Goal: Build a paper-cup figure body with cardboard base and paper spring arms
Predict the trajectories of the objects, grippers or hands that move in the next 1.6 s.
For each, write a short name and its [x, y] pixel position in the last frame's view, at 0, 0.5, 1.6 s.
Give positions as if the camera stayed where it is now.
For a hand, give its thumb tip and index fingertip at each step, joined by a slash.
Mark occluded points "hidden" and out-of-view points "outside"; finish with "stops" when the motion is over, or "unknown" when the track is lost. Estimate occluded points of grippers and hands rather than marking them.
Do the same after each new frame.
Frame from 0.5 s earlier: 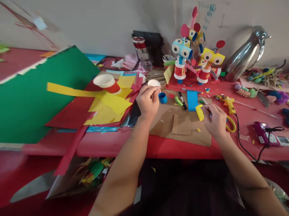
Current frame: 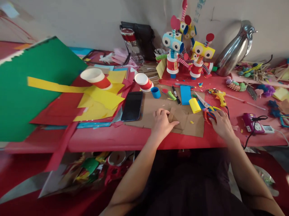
small brown cardboard piece: [178, 118] [172, 97] [168, 83]
red and yellow handled scissors: [209, 109] [213, 107] [191, 98]
left hand: [176, 122]/[169, 115] [171, 94]/[167, 93] [173, 87]/[169, 88]
right hand: [212, 117]/[210, 111] [213, 116]/[217, 104] [190, 100]/[187, 106]

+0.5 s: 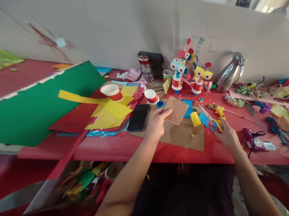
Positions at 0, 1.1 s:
small brown cardboard piece: [175, 111] [172, 100]
red and yellow handled scissors: [212, 121] [191, 112]
left hand: [174, 109]/[171, 108] [177, 103]/[173, 103]
right hand: [213, 129]/[216, 118] [191, 114]/[188, 119]

